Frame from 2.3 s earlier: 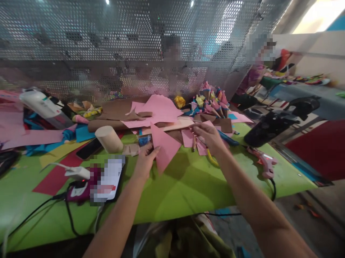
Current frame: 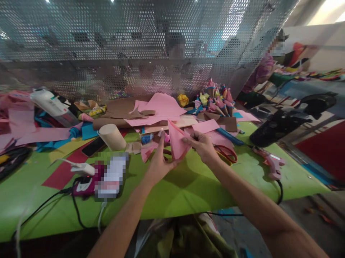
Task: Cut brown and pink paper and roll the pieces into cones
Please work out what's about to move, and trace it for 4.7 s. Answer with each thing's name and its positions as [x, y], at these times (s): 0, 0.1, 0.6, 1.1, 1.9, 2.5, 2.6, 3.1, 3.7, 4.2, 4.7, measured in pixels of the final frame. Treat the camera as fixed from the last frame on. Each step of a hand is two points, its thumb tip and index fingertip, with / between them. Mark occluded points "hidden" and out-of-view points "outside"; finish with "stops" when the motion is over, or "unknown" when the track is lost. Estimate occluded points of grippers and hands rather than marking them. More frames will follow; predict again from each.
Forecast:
creased pink paper square: [177, 141] [178, 142] [171, 138] [174, 154] [186, 184] [182, 178] stops
left hand: [182, 161]/[167, 133] [183, 163]/[172, 137] [161, 145]/[160, 144] [167, 166]/[160, 153] [183, 226]/[180, 191] [172, 186]/[172, 187] [170, 182]/[170, 181] [167, 182]/[168, 171] [166, 181]/[168, 178] [166, 183]/[168, 180] [171, 184]/[169, 179]
right hand: [180, 138]/[195, 143] [179, 139]/[195, 144] [181, 140]/[188, 145] [194, 166]/[176, 158] [211, 190]/[194, 189] [199, 176]/[197, 179] [199, 174]/[196, 175] [200, 171]/[194, 173] [198, 174]/[192, 169] stops

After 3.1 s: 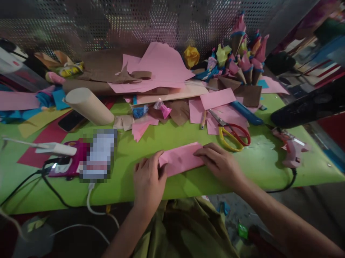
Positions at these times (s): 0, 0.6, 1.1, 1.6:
left hand: [162, 164]/[163, 153] [160, 164]/[163, 161] stops

